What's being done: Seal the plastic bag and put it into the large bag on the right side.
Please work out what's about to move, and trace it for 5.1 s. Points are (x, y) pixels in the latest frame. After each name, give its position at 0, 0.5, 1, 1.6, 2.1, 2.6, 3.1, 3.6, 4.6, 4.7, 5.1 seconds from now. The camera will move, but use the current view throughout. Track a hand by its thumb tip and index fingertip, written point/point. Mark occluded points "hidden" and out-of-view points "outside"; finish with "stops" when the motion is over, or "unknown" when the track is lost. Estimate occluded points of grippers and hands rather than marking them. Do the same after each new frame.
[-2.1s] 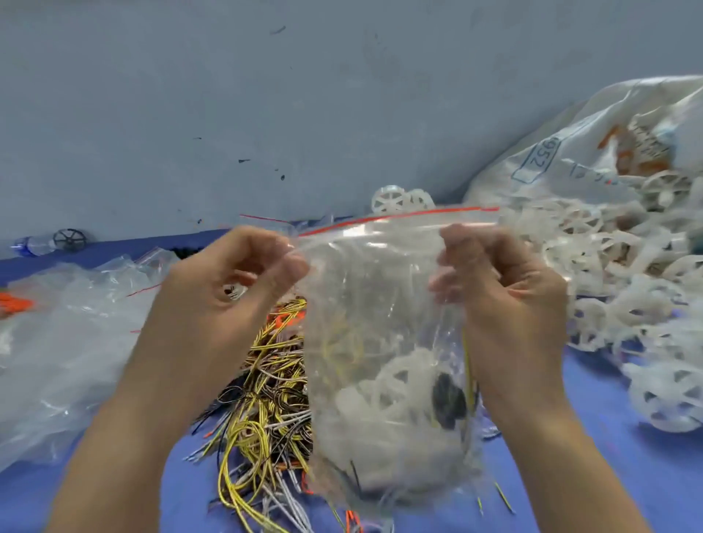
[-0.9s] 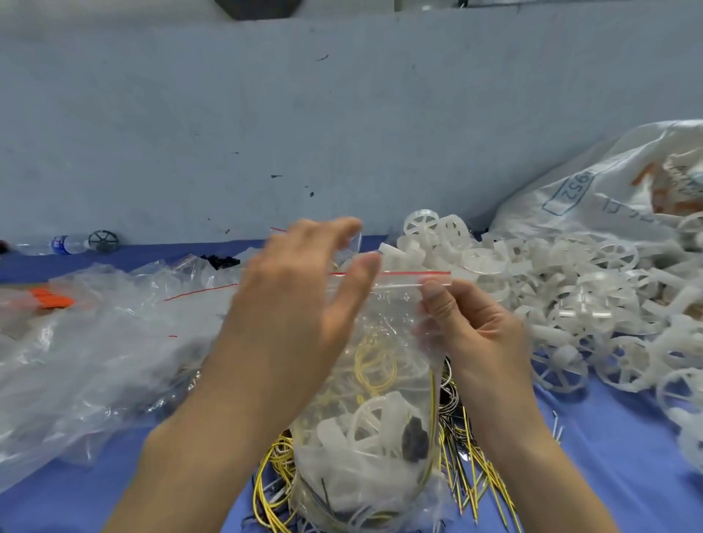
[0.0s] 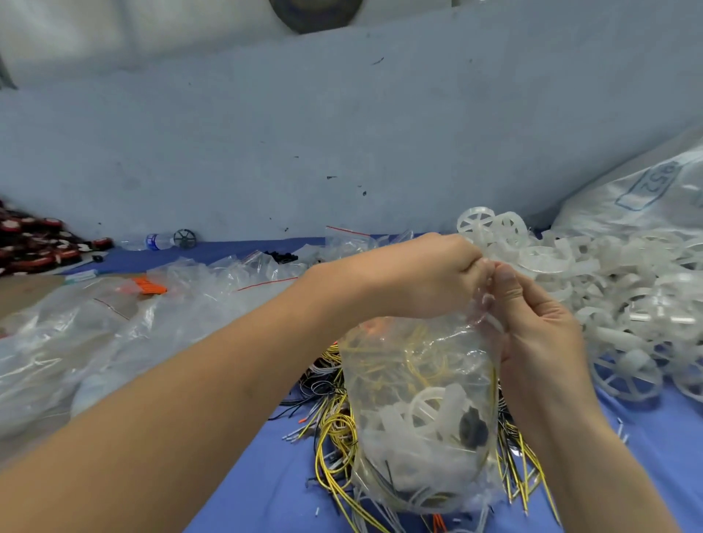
clear zip bag filled with white wheels: (423, 396) (456, 402) (492, 400) (472, 404) (492, 402) (558, 360) outside outside outside outside outside
left hand: (489, 259)/(469, 288) (480, 285)/(441, 301) (435, 303)/(417, 304) (531, 283)/(480, 298) (458, 294)/(427, 314) (478, 254)/(459, 272) outside (632, 290)/(638, 290) (483, 294)/(481, 295) (505, 288)/(503, 288) outside
right hand: (499, 267)/(473, 264) (533, 271)/(514, 273) (541, 268)/(521, 271) (522, 270)/(507, 268) (541, 267)/(528, 274) (634, 241)/(619, 247) outside outside outside/(653, 313) outside/(690, 310) outside

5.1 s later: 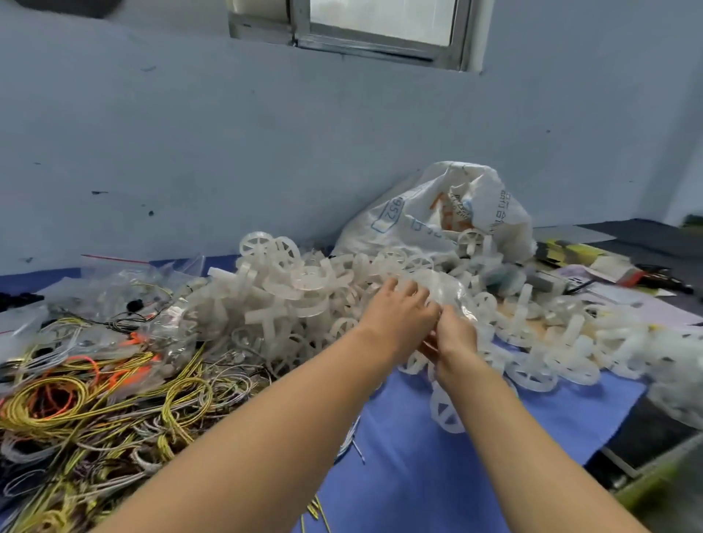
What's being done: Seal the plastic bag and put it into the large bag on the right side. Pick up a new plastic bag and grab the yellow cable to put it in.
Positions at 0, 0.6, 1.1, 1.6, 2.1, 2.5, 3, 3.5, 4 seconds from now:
clear zip bag filled with white wheels: (445, 291) (509, 237) (511, 301) (443, 302) stops
clear zip bag with red strip: hidden hidden hidden hidden hidden hidden outside outside (291, 433)
left hand: (421, 315)/(431, 299) (509, 169)/(499, 185) (434, 279)/(431, 288) (405, 285)/(414, 290) (288, 262)/(296, 264) outside outside outside (227, 431)/(243, 458)
right hand: (440, 312)/(420, 311) (568, 165)/(537, 177) (455, 259)/(451, 273) (431, 275)/(426, 280) (297, 248)/(292, 245) outside/(9, 334) outside (71, 331)/(9, 305) (249, 378)/(243, 361)

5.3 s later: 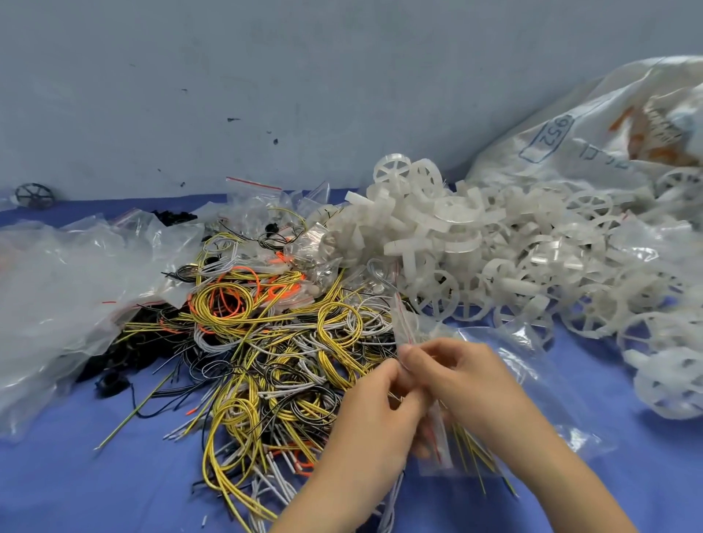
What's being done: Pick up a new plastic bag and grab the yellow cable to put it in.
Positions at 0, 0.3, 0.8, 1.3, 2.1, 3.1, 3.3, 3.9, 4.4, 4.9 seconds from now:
clear zip bag with red strip: (500, 390) (509, 392) (503, 364) (491, 362) (466, 363) (423, 375) stops
coiled yellow cable: hidden hidden hidden hidden hidden (255, 337) (275, 303) (316, 294) (327, 299) (335, 304)
left hand: (430, 380)/(425, 399) (423, 372)/(418, 396) (422, 380)/(435, 359) (428, 389)/(432, 362) (259, 310)/(290, 295) (244, 307)/(267, 278) (253, 298)/(265, 270) (296, 327)/(308, 360) (305, 328)/(326, 331) (308, 339)/(316, 367)
right hand: (399, 344)/(399, 366) (429, 343)/(421, 373) (432, 340)/(436, 359) (414, 352)/(412, 333) (389, 350)/(373, 310) (283, 294)/(300, 238) (286, 313)/(284, 329) (336, 295)/(313, 307) (347, 304)/(321, 310) (355, 305)/(332, 311)

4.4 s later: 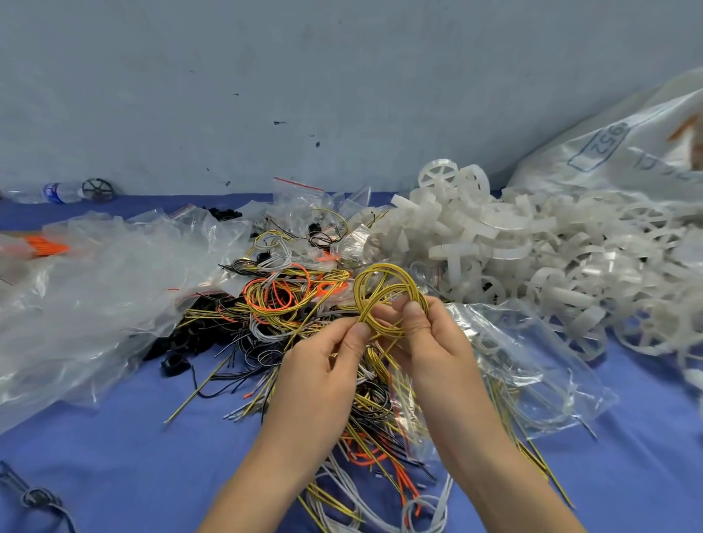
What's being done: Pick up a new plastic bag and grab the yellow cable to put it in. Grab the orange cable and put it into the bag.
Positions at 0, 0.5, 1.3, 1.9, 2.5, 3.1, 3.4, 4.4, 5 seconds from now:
clear zip bag with red strip: (505, 374) (505, 374) (505, 374) (518, 374) (560, 377) (562, 373) (551, 377) (494, 397) (492, 394)
coiled yellow cable: (389, 297) (395, 302) (391, 306) (374, 352) (444, 330) (554, 336) (547, 346) (520, 352) (517, 353)
left hand: (369, 322)/(385, 327) (368, 334)/(376, 361) (371, 334)/(365, 372) (353, 357)/(340, 393) (425, 377)/(437, 399) (441, 303)/(437, 287) (499, 336)/(512, 348) (231, 337)/(235, 339) (250, 332)/(247, 347)
right hand: (407, 303)/(382, 307) (414, 304)/(391, 309) (412, 308)/(385, 311) (412, 354)/(431, 344) (438, 348)/(423, 318) (427, 356)/(406, 321) (456, 340)/(438, 309) (375, 322)/(385, 362) (372, 321)/(365, 348)

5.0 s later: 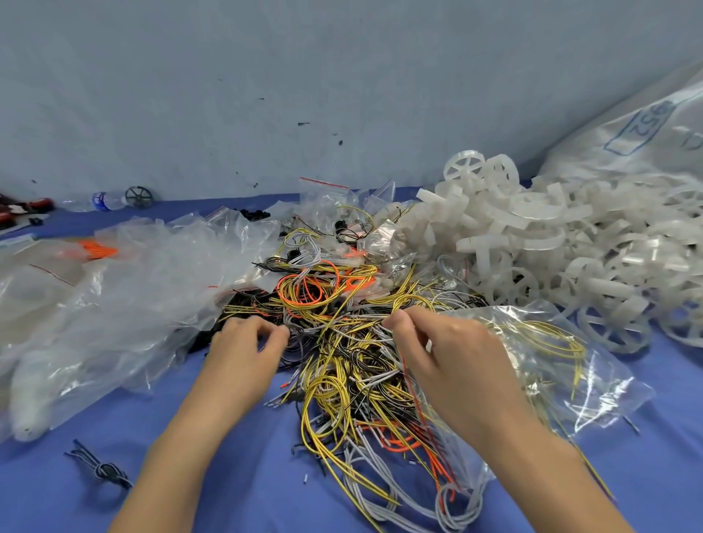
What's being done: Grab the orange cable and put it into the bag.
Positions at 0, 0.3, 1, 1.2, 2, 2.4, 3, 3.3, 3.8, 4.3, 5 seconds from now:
clear zip bag with red strip: (527, 379) (525, 378) (514, 379) (513, 376) (518, 378) (521, 377) (546, 370) (548, 372) (544, 380) (554, 384) (554, 384)
coiled yellow cable: (551, 342) (550, 342) (549, 339) (548, 338) (550, 340) (551, 338) (562, 337) (564, 340) stops
coiled orange cable: (358, 284) (358, 284) (358, 284) (358, 284) (358, 284) (358, 284) (361, 282) (363, 281) (368, 234) (406, 302) (433, 271)
left hand: (284, 325)/(282, 339) (306, 308)/(304, 314) (238, 301)/(247, 296) (264, 276)/(270, 287) (271, 293)/(276, 300) (315, 280)/(321, 278) (367, 276)/(381, 265) (368, 287)/(362, 279) (349, 223)/(356, 249) (408, 299)/(399, 321) (422, 303)/(445, 323)
right hand: (403, 311)/(396, 339) (393, 309)/(373, 305) (364, 320)/(355, 322) (366, 312)/(355, 311) (379, 308)/(363, 303) (383, 303)/(369, 300) (400, 343)/(405, 329) (407, 341)/(412, 329) (408, 353)/(414, 324) (403, 308)/(388, 281) (427, 275)/(417, 276)

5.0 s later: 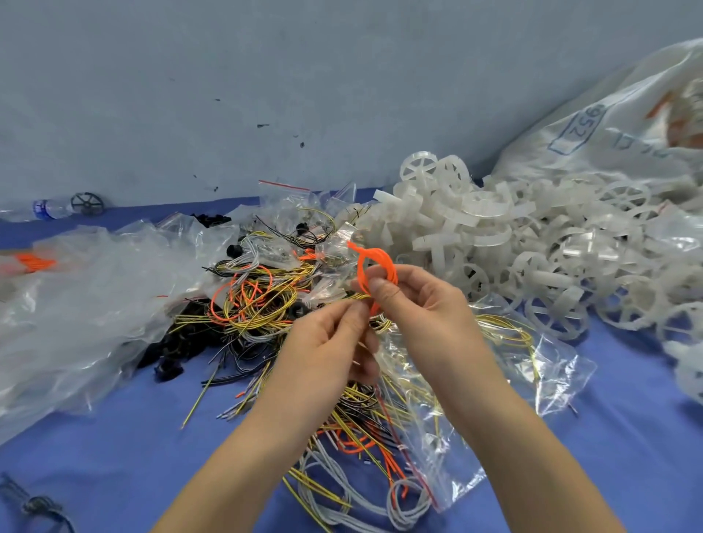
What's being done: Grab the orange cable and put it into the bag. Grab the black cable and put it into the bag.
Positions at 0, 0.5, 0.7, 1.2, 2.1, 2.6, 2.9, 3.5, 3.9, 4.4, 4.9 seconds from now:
clear zip bag with red strip: (489, 385) (489, 385) (491, 361) (514, 349) (470, 346) (464, 321) (459, 320) (454, 328) (444, 361) (448, 397) (448, 397)
coiled yellow cable: (505, 332) (505, 332) (510, 335) (521, 336) (473, 319) (452, 312) (445, 310) (435, 312) hidden hidden hidden
coiled orange cable: (377, 271) (378, 400) (405, 395) (427, 305) (474, 369) (485, 365) (482, 364) (477, 368) (534, 349) stops
coiled black cable: hidden hidden hidden hidden hidden (355, 398) (359, 399) (320, 329) (322, 304) (373, 301) (306, 332)
left hand: (368, 304)/(389, 323) (346, 399)/(364, 413) (382, 390)/(397, 405) (408, 352)/(436, 352) (432, 315)/(445, 319) (372, 398)/(375, 377) (362, 408)/(362, 400) (299, 297)/(305, 296) (312, 306)/(319, 298) (375, 337)/(371, 280) (240, 251)/(312, 246)
right hand: (371, 275)/(362, 277) (405, 370)/(400, 359) (404, 351)/(401, 350) (403, 327)/(401, 329) (464, 290)/(456, 295) (489, 268)/(479, 272) (485, 266)/(474, 274) (468, 276)/(459, 284) (393, 294)/(384, 267) (374, 281)/(356, 292) (304, 312)/(279, 310)

